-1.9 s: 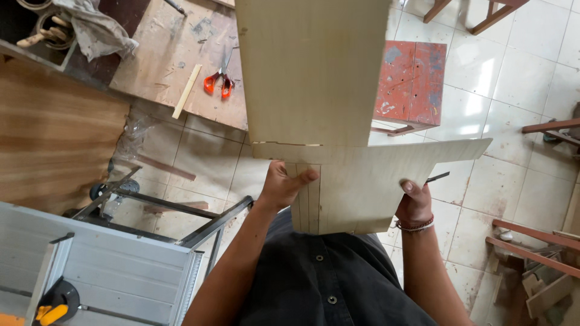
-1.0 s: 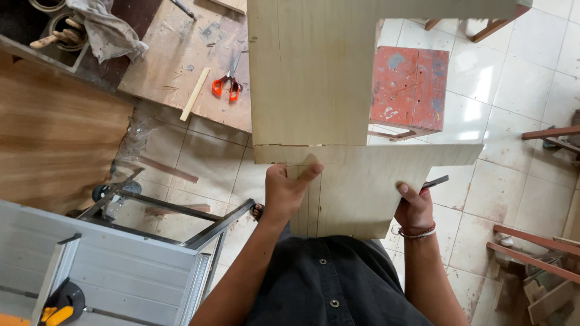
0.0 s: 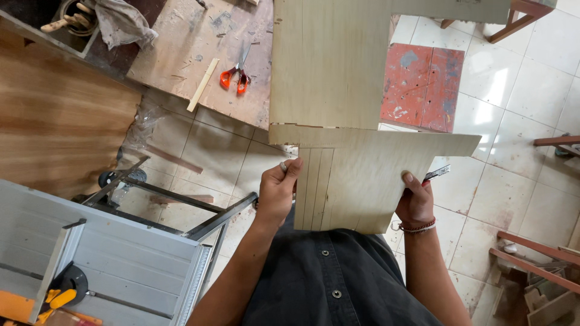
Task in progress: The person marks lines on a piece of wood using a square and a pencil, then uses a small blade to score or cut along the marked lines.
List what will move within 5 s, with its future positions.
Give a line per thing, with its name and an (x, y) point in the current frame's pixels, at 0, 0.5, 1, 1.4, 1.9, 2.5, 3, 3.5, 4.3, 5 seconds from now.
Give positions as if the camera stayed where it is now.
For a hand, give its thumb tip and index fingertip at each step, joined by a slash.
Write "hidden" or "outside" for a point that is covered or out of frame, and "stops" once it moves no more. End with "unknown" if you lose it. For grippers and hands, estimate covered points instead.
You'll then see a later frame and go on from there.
notched pale plywood sheet: (340, 109) (334, 99) (248, 115) (299, 101) (285, 89) stops
red utility knife: (432, 175) (429, 172) (379, 184) (382, 176) (387, 141) (307, 128) (305, 126) (305, 125) (313, 137) (342, 179)
left hand: (294, 163)/(304, 175) (312, 163)/(311, 174) (269, 172)/(266, 171) (292, 159)/(289, 166) (286, 137)/(280, 133) (290, 106)/(277, 86) (289, 106)/(277, 85) (292, 106)/(278, 86) (293, 100)/(278, 95) (293, 101)/(275, 96)
right hand: (406, 171)/(409, 154) (399, 166)/(404, 155) (354, 187)/(356, 179) (364, 180)/(371, 189) (377, 141)/(388, 138) (307, 131)/(315, 136) (307, 130)/(314, 136) (307, 129)/(314, 136) (321, 144)/(322, 148) (344, 182)/(350, 192)

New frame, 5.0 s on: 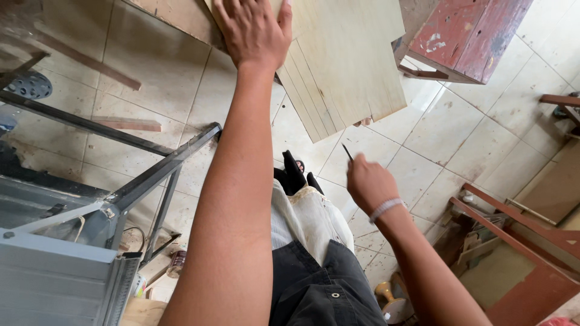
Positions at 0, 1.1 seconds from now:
red utility knife: (350, 156) (319, 39)
left hand: (289, 0)/outside outside
right hand: (352, 162)/(357, 178) (323, 47)/(332, 61)

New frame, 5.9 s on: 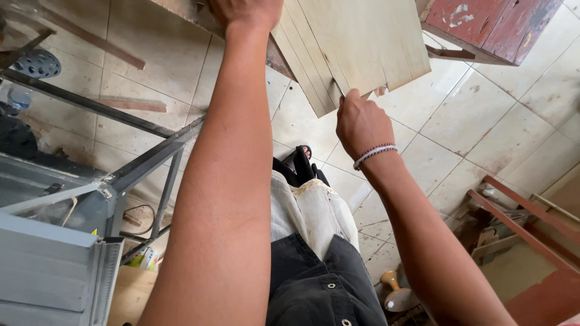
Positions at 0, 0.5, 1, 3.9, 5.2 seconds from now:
red utility knife: (341, 92) (356, 125) (307, 17) (351, 114) (305, 12)
right hand: (343, 104)/(351, 115) (364, 135)/(367, 144) (309, 27)/(321, 41) (357, 123)/(362, 136) (309, 21)/(323, 38)

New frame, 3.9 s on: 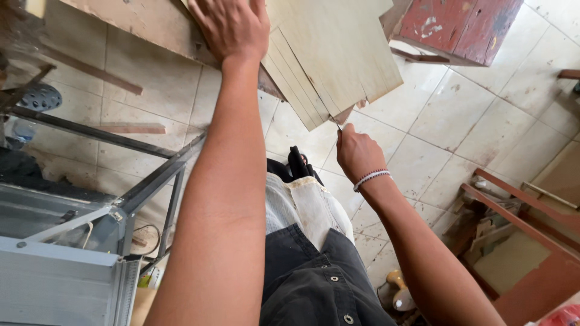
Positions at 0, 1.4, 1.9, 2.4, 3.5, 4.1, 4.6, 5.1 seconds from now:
notched pale plywood sheet: (317, 36) (317, 36) (317, 36) (317, 36) (317, 36) (317, 36) outside outside
red utility knife: (339, 127) (290, 43) (311, 85) (333, 116) (393, 181) (353, 25) (341, 17) (337, 16)
right hand: (345, 134)/(351, 145) (295, 51)/(307, 64) (325, 95)/(325, 104) (344, 130)/(346, 130) (390, 184)/(396, 199) (325, 30)/(345, 31) (316, 36)/(342, 33) (323, 39)/(342, 33)

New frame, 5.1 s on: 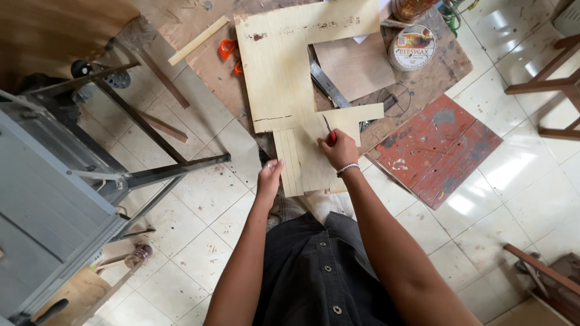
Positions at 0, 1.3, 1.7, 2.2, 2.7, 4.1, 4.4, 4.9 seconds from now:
notched pale plywood sheet: (292, 95) (264, 99) (245, 100) (236, 88) (229, 80) (243, 99) (252, 97) (247, 84)
red utility knife: (331, 135) (299, 114) (284, 113) (273, 107) (265, 106) (291, 131) (299, 130) (293, 129)
narrow pencil-lined plywood strip: hidden (244, 180) (223, 175) (219, 185) (201, 178) (226, 218) (233, 215) (235, 209)
left hand: (281, 161)/(281, 163) (253, 144)/(232, 160) (241, 153)/(225, 170) (221, 140)/(206, 159) (209, 135)/(192, 154) (227, 164)/(208, 195) (236, 165)/(216, 193) (232, 152)/(218, 173)
right hand: (318, 143)/(330, 145) (282, 117)/(296, 127) (266, 119)/(280, 128) (251, 114)/(269, 124) (236, 124)/(262, 120) (255, 151)/(283, 145) (264, 147)/(292, 141) (260, 142)/(291, 138)

